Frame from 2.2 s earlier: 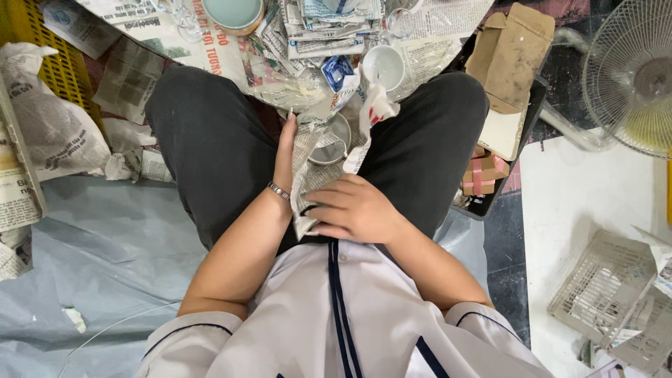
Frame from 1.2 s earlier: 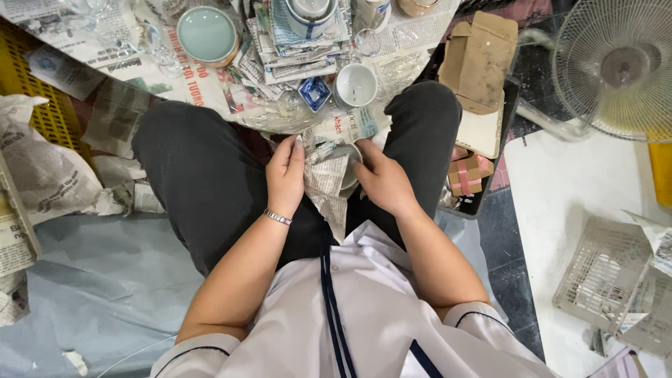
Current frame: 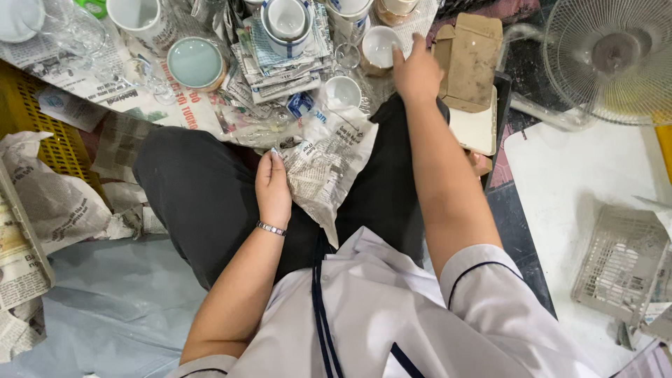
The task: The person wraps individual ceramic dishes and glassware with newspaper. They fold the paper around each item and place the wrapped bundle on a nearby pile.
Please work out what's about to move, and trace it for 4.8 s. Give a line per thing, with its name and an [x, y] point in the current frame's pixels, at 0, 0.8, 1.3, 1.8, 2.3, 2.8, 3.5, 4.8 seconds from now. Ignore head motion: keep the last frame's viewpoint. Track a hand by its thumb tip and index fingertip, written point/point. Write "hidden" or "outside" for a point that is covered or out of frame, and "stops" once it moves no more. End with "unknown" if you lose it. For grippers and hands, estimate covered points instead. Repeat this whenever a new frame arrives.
newspaper sheet: [323, 166] [398, 182] [401, 188] [390, 213] [391, 180] [394, 183] [400, 181] [412, 229]
brown cup with white interior: [380, 49] [393, 76] hidden hidden hidden hidden hidden hidden
left hand: [277, 156]/[286, 151] [355, 186]/[343, 166] [384, 241]/[400, 175] [342, 228]/[356, 203] [343, 179]/[341, 187] [349, 178]/[339, 166] [417, 228]/[426, 175] [383, 234]/[415, 239]
right hand: [398, 48]/[416, 30] [402, 269]/[408, 214] [426, 248]/[413, 240] [428, 248]/[425, 230] [441, 192]/[438, 189] [444, 181]/[448, 178] [441, 193]/[456, 175] [459, 252]/[438, 252]

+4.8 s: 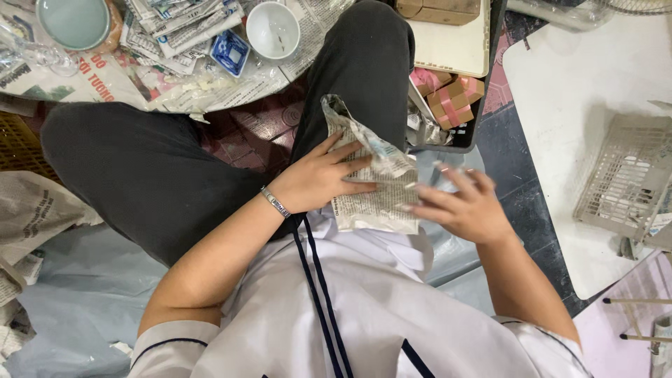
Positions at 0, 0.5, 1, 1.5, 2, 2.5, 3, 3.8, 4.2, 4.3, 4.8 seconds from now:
newspaper sheet: [373, 176] [375, 175] [373, 148] [371, 133] [366, 130] [369, 130] [378, 148] [368, 149] [364, 145] [362, 152] [217, 48]
left hand: [342, 187]/[377, 187] [336, 191]/[376, 191] [352, 160]/[357, 154] [343, 129]/[339, 131] [351, 152]/[367, 132] [366, 167]/[361, 114] [357, 182]/[380, 165] [346, 168]/[338, 172] [348, 152]/[322, 146] [354, 160]/[335, 144] [194, 72]/[181, 53]
right hand: [431, 192]/[404, 197] [416, 175]/[398, 158] [395, 173]/[395, 164] [401, 138]/[397, 135] [394, 130]/[412, 112] [392, 148]/[392, 143] [392, 213]/[384, 200] [394, 163]/[391, 156] [386, 144]/[406, 132] [383, 146]/[399, 133] [308, 64]/outside

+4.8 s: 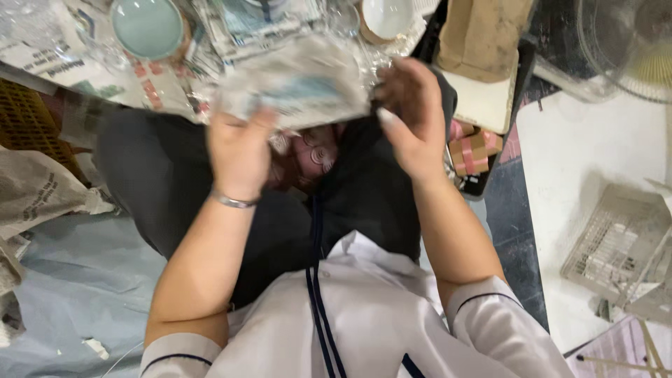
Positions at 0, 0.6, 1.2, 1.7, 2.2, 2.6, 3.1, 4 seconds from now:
newspaper sheet: [294, 89] [271, 21] [287, 14] [259, 25] [255, 29] [260, 60] [253, 33] [253, 33]
nested blue-striped white cups: [255, 8] outside outside [291, 8] [286, 8] [271, 23] [282, 16] outside
left hand: [267, 106]/[258, 86] [240, 36]/[244, 29] [270, 32]/[255, 25] [254, 42]/[238, 5] [252, 46]/[246, 15] [252, 55]/[247, 23] [245, 34]/[232, 6] [127, 39]/[132, 20]
right hand: [373, 118]/[399, 64] [292, 56]/outside [331, 34]/outside [284, 51]/[303, 5] [281, 51]/[298, 4] [277, 66]/[282, 15] [279, 71]/[292, 1] outside

